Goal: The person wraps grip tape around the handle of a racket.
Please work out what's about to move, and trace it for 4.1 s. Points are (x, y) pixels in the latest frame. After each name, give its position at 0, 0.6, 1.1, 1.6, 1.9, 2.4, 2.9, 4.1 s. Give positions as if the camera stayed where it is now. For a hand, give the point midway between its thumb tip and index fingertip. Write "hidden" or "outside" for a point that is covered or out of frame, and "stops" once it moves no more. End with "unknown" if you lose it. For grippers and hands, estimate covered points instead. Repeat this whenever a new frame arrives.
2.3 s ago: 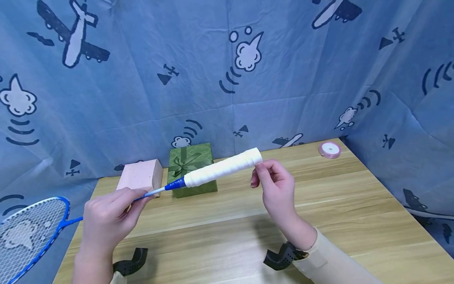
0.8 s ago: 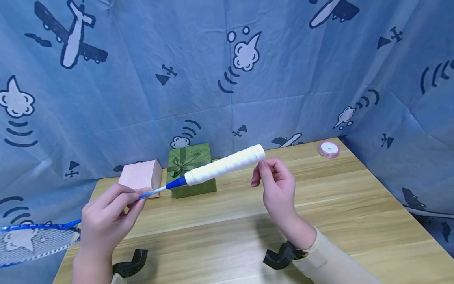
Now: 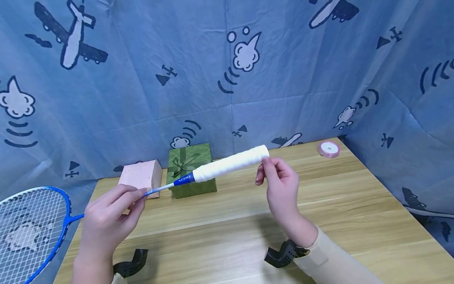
blue badminton racket: (150, 192) (148, 190) (151, 194) (156, 196) (159, 193) (166, 191) (166, 193) (171, 195)
white grip tape: (232, 163) (230, 162) (232, 166) (237, 171) (240, 170) (250, 170) (252, 172) (256, 179)
left hand: (154, 195) (151, 190) (155, 195) (159, 198) (154, 199) (154, 198) (155, 201) (160, 202)
right hand: (270, 164) (269, 163) (272, 149) (275, 153) (280, 153) (288, 153) (292, 150) (290, 176)

